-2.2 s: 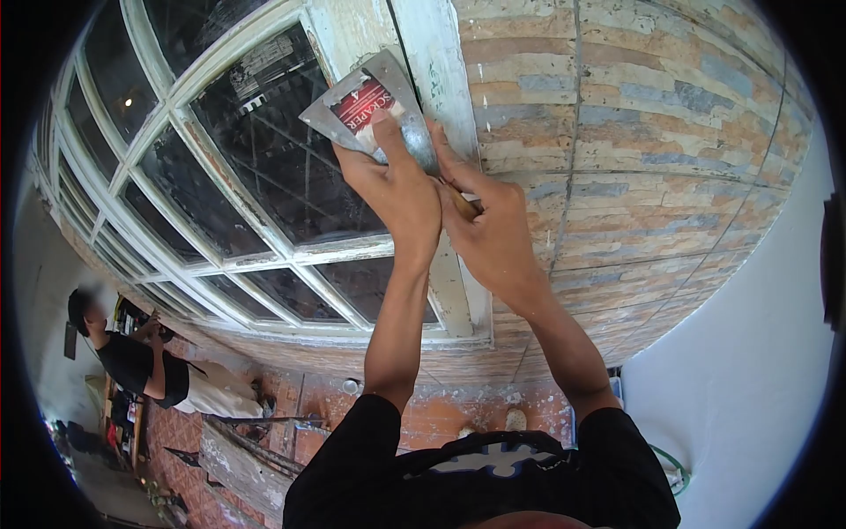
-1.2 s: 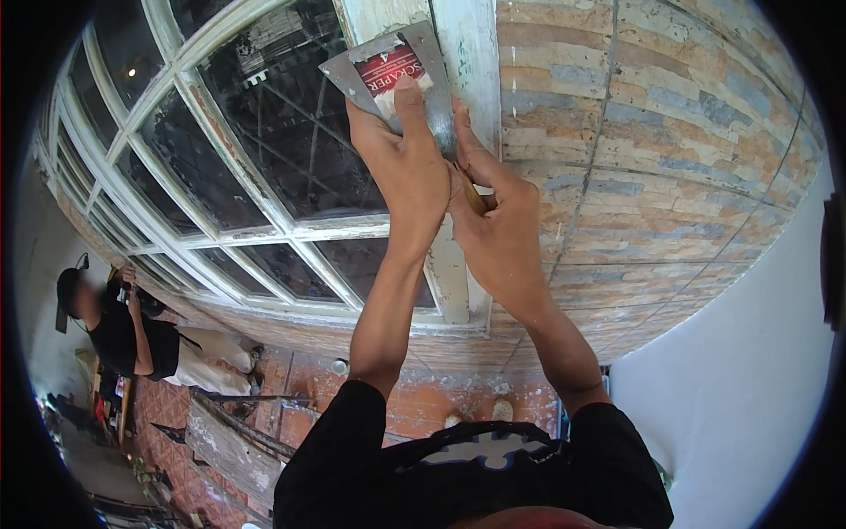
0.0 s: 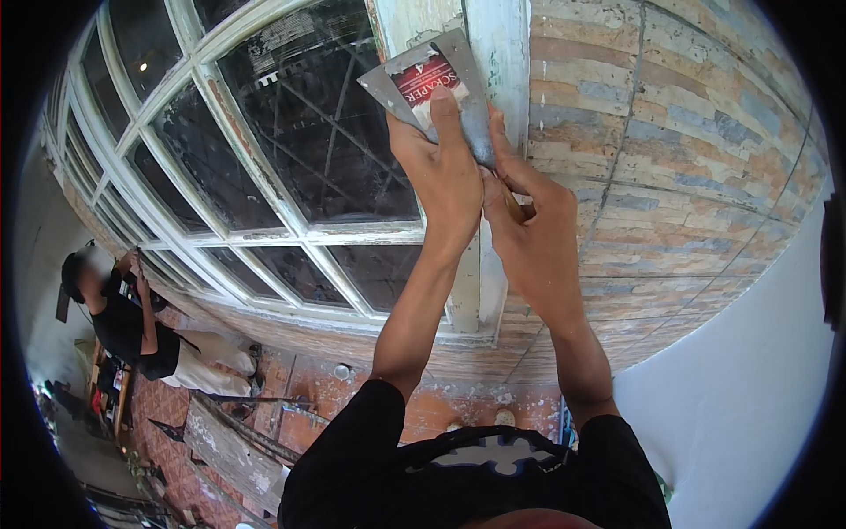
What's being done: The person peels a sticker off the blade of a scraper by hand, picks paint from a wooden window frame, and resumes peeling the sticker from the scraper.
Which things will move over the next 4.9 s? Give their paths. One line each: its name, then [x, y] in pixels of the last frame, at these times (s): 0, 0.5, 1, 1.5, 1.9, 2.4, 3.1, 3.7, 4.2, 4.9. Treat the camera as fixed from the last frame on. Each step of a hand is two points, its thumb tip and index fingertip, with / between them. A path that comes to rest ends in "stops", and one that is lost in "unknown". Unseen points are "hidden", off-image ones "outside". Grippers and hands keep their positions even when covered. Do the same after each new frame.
metal scraper with wooden handle and red label: [440, 103] [449, 111] [440, 96] [449, 96] [445, 86] [440, 91] [429, 91] [438, 94] [441, 98] [434, 94]
left hand: [438, 87]/[438, 82] [450, 90]/[453, 88] [443, 79]/[449, 78] [454, 82]/[458, 83] [449, 67]/[454, 70] [442, 72]/[448, 76] [434, 77]/[439, 74] [444, 77]/[455, 78] [445, 84]/[451, 82] [439, 76]/[450, 78]
right hand: [484, 174]/[495, 108] [496, 181]/[494, 132] [493, 170]/[490, 120] [501, 177]/[499, 125] [495, 162]/[494, 110] [491, 168]/[486, 121] [481, 174]/[480, 122] [490, 174]/[490, 122] [494, 181]/[493, 132] [488, 170]/[485, 120]

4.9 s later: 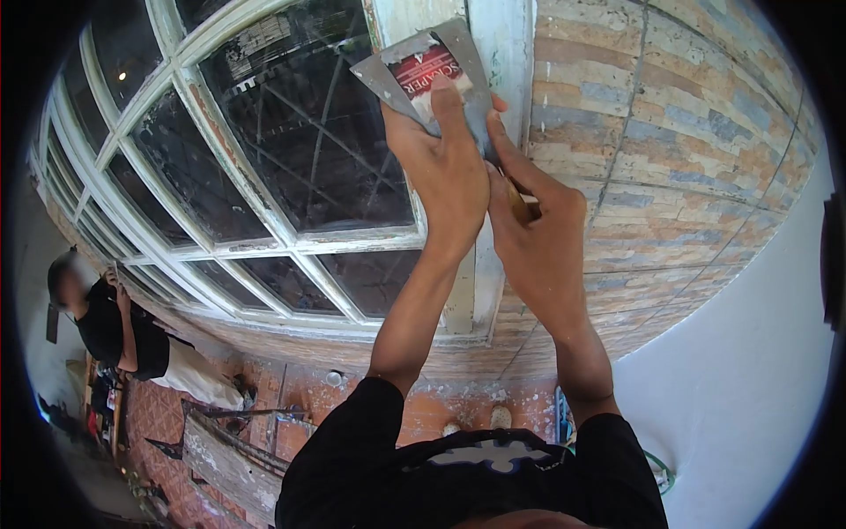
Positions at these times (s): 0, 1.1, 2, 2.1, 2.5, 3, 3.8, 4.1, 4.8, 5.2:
metal scraper with wooden handle and red label: [438, 95] [434, 94] [507, 430] [498, 438] [525, 437] [523, 430] [482, 435] [485, 436] [497, 431] [483, 411]
left hand: [446, 76]/[454, 78] [439, 84]/[451, 80] [512, 435]/[517, 436] [503, 438]/[510, 437] [520, 430]/[521, 423] [499, 417]/[513, 416] [489, 426]/[493, 434] [495, 428]/[495, 438] [508, 424]/[511, 431] [493, 403]/[497, 411]
right hand: [494, 174]/[490, 123] [478, 182]/[492, 124] [511, 449]/[517, 447] [506, 457]/[512, 450] [529, 461]/[532, 455] [530, 455]/[532, 457] [537, 447]/[533, 441] [749, 442]/[758, 408] unknown

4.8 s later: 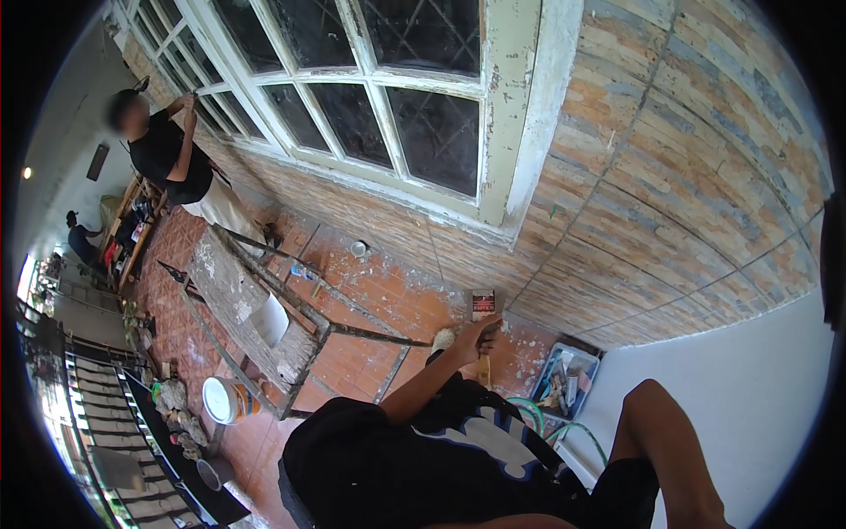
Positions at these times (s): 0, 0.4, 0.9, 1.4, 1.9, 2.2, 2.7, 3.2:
metal scraper with wooden handle and red label: [484, 319] [479, 293] [458, 247] [446, 242] [467, 274] [475, 297] [497, 273] [479, 246]
left hand: [497, 316]/[496, 326] [492, 289]/[492, 299] [471, 245]/[471, 254] [458, 238]/[460, 246] [477, 269]/[479, 278] [481, 297]/[484, 301] [511, 272]/[509, 281] [492, 245]/[496, 253]

